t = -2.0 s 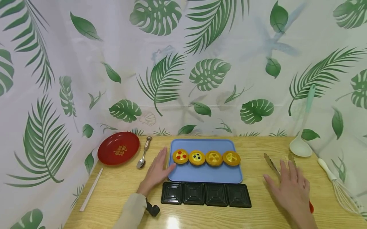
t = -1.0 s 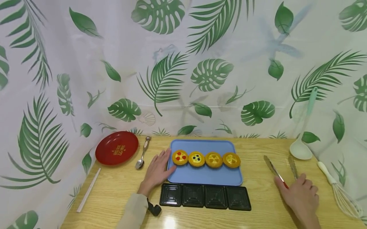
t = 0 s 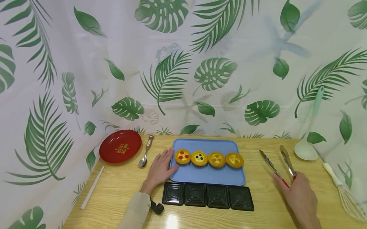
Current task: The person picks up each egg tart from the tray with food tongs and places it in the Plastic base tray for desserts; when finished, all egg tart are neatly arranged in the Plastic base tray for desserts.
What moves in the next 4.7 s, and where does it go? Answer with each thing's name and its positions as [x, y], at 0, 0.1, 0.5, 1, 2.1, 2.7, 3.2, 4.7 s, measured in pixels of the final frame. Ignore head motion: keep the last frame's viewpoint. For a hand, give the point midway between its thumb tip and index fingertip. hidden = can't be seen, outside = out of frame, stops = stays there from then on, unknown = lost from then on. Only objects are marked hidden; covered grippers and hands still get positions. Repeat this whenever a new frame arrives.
metal tongs with red handles: [288, 177] [285, 176] [267, 176] [260, 173] [256, 174] [256, 174] [258, 172] [223, 178]
egg tart with pale yellow fruit pieces: [235, 160] [235, 160] [235, 160] [235, 160] [235, 160] [234, 160] [235, 160] [197, 169]
right hand: [281, 173] [276, 172] [260, 173] [255, 167] [252, 168] [251, 169] [252, 167] [220, 173]

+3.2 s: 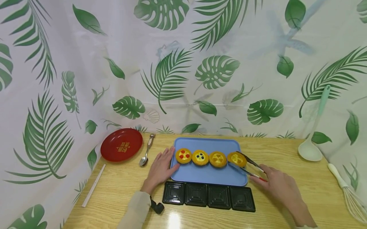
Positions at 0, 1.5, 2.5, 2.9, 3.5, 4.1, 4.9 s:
metal tongs with red handles: [260, 173] [224, 178] [201, 193] [200, 194] [201, 192] [217, 179] [241, 165]
egg tart with pale yellow fruit pieces: [237, 160] [198, 169] [174, 189] stops
right hand: [254, 167] [221, 173] [200, 188] [199, 188] [200, 187] [216, 174] [238, 162]

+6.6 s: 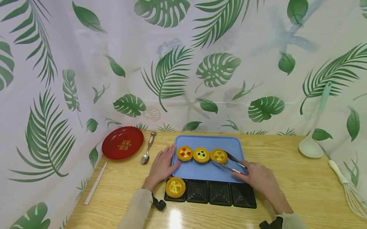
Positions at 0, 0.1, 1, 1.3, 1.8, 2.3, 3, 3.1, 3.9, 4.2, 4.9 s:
metal tongs with red handles: [240, 169] [240, 169] [242, 164] [241, 164] [230, 174] [225, 189] [225, 192] [225, 192] [224, 192] [227, 188] [238, 172]
egg tart with orange fruit pieces: [218, 156] [219, 157] [221, 152] [219, 152] [204, 164] [197, 183] [197, 189] stops
right hand: [238, 164] [238, 164] [240, 160] [239, 160] [228, 169] [223, 182] [222, 187] [222, 187] [221, 186] [223, 182] [236, 169]

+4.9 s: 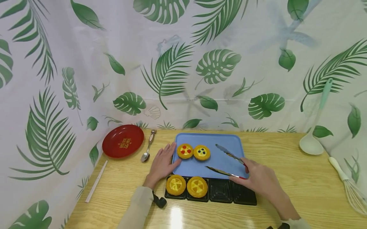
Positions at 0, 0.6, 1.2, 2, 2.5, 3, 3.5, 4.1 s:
metal tongs with red handles: [239, 169] [230, 163] [224, 162] [224, 162] [226, 162] [233, 168] [245, 183] [251, 202]
egg tart with blueberries: [202, 153] [202, 153] [202, 153] [203, 153] [204, 152] [209, 158] [219, 171] [222, 189]
right hand: [236, 165] [230, 160] [223, 158] [223, 159] [225, 159] [233, 167] [241, 177] [245, 194]

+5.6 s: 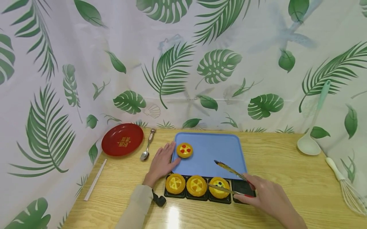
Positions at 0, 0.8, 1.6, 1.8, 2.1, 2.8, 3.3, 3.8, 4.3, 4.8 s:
metal tongs with red handles: [243, 186] [225, 163] [209, 154] [209, 153] [208, 153] [208, 153] [212, 152] [226, 156] [249, 169] [273, 196]
egg tart with red berries: [185, 150] [185, 150] [185, 150] [185, 150] [185, 150] [185, 148] [189, 147] [201, 148] [222, 157] [243, 178]
right hand: [239, 182] [223, 162] [209, 152] [208, 152] [208, 151] [207, 151] [210, 150] [224, 155] [243, 166] [264, 190]

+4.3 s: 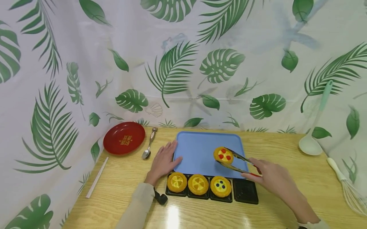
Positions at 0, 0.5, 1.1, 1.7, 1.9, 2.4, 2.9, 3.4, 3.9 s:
metal tongs with red handles: [251, 168] [275, 195] [278, 206] [275, 207] [274, 206] [282, 189] [280, 167] [288, 164] [290, 165]
egg tart with red berries: [224, 156] [245, 177] [248, 188] stops
right hand: [245, 166] [266, 190] [269, 198] [266, 197] [267, 196] [273, 187] [274, 164] [283, 161] [285, 163]

